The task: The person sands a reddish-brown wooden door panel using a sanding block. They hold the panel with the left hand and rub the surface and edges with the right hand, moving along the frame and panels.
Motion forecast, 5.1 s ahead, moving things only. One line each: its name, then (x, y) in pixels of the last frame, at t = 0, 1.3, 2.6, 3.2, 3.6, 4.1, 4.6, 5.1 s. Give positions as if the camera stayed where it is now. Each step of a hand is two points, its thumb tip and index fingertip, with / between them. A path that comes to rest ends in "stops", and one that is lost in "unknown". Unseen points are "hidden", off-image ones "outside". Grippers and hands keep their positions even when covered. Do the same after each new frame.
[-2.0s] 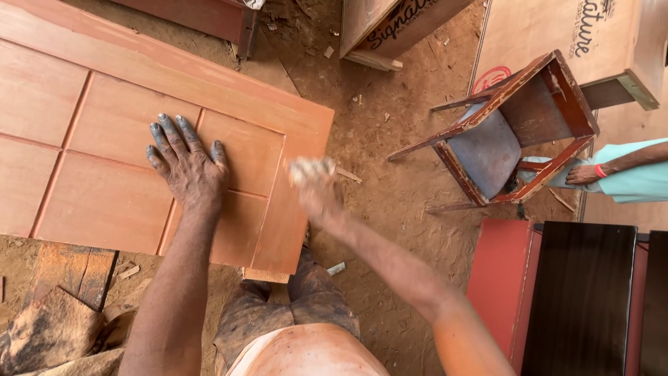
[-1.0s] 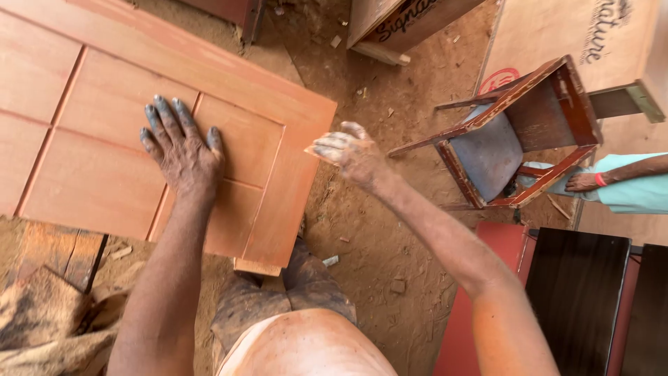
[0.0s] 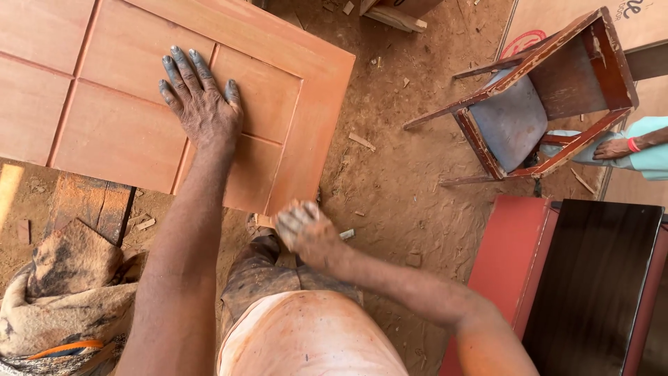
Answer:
flat reddish-brown sanding block: (289, 216) (393, 174) outside outside outside outside outside (267, 48)
left hand: (230, 81)/(190, 53) (232, 80)/(190, 49) (216, 58)/(169, 54) (191, 64)/(152, 82) (182, 75)/(152, 107) (183, 76)/(152, 107) (178, 77)/(149, 110) (178, 78)/(150, 112)
right hand: (297, 234)/(279, 217) (403, 177)/(394, 167) outside outside outside outside outside/(161, 1) (276, 25)/(271, 54)

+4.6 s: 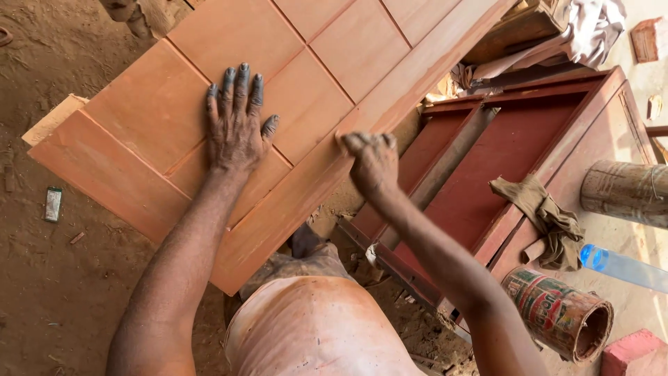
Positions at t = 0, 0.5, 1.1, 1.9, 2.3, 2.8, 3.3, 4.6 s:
flat reddish-brown sanding block: (344, 142) (272, 205) (254, 241) (249, 231) (346, 154) (312, 201) (367, 156) (383, 104)
left hand: (277, 114)/(257, 69) (278, 114)/(257, 71) (281, 112)/(260, 70) (283, 113)/(261, 70) (280, 116)/(260, 72) (278, 117)/(256, 73) (306, 60)/(283, 15) (315, 38)/outside
right hand: (363, 149)/(337, 138) (289, 222)/(264, 206) (268, 248)/(246, 230) (258, 250)/(240, 229) (358, 161)/(337, 146) (325, 216)/(306, 195) (379, 180)/(361, 155) (402, 99)/(381, 88)

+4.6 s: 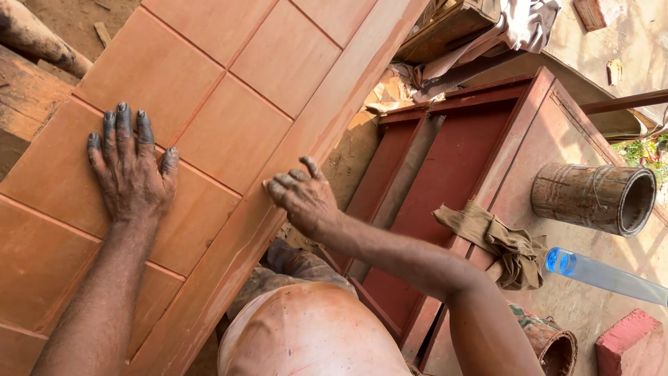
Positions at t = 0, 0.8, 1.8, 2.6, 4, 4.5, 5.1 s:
flat reddish-brown sanding block: (274, 189) (361, 59) (362, 61) (385, 28) outside outside outside
left hand: (175, 148)/(139, 111) (178, 143)/(143, 110) (178, 144)/(142, 102) (227, 56)/(185, 19) outside outside outside
right hand: (293, 180)/(270, 172) (373, 64)/(353, 51) (382, 70)/(357, 52) (407, 19)/(384, 11) outside outside outside

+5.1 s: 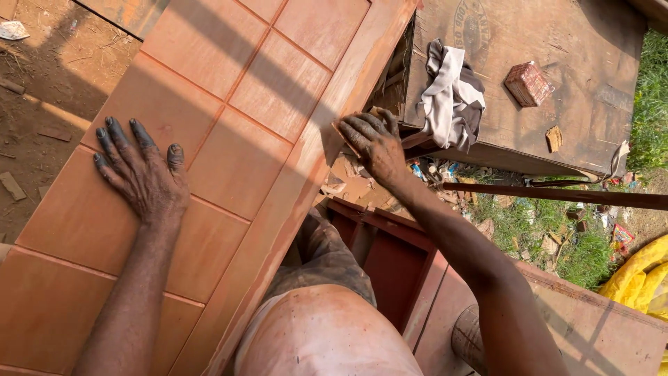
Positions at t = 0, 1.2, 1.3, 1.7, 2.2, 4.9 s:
flat reddish-brown sanding block: (347, 133) (399, 54) (401, 62) (395, 74) (375, 111) (513, 247)
left hand: (181, 144)/(136, 118) (207, 114)/(166, 86) (208, 114)/(166, 86) (213, 108)/(172, 79) (212, 114)/(172, 84) (216, 116)/(170, 90)
right hand: (349, 147)/(336, 122) (402, 64)/(396, 55) (404, 76)/(397, 66) (393, 89)/(405, 54) (384, 124)/(376, 95) (503, 260)/(511, 247)

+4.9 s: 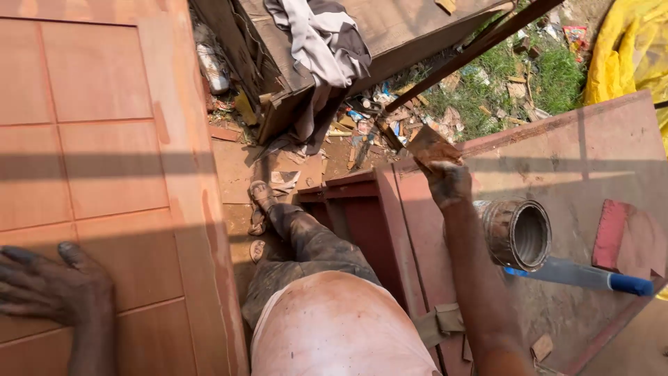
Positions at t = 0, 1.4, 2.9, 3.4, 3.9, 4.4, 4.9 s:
flat reddish-brown sanding block: (433, 149) outside (109, 245) (153, 241) (46, 294) outside outside
left hand: (68, 243)/(3, 254) (52, 264)/(1, 288) (73, 366)/outside outside outside outside outside
right hand: (432, 167)/(432, 150) outside (117, 224)/(102, 254) (159, 230)/(153, 257) (55, 273)/(50, 306) outside outside/(0, 259)

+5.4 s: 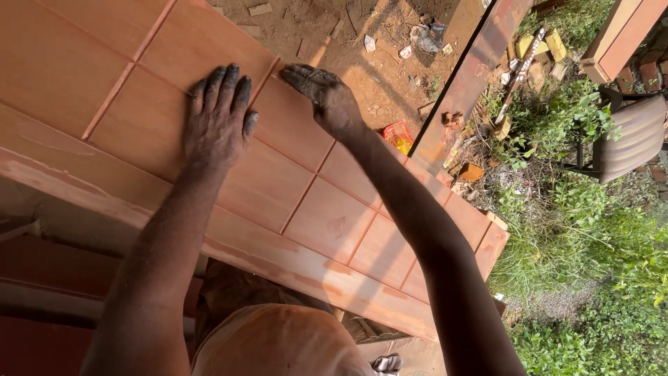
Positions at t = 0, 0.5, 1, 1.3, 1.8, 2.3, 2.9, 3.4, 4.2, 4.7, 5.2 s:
flat reddish-brown sanding block: (290, 75) (285, 81) (320, 93) (344, 120) (397, 145) (466, 187) (443, 171) (444, 194) (480, 203) (484, 222) (480, 222)
left hand: (257, 114)/(245, 77) (258, 117)/(245, 80) (258, 115)/(245, 77) (259, 118)/(245, 81) (253, 112)/(242, 79) (311, 148)/(274, 122) (319, 151)/(282, 126) (315, 149)/(279, 124) (268, 144)/(258, 137) unknown
right hand: (313, 97)/(286, 78) (306, 92)/(285, 86) (344, 103)/(310, 97) (354, 124)/(331, 122) (399, 155)/(392, 142) (465, 195)/(465, 186) (444, 186)/(432, 167) (454, 202)/(435, 194) (484, 211)/(471, 196) (495, 233)/(478, 219) (488, 225)/(485, 221)

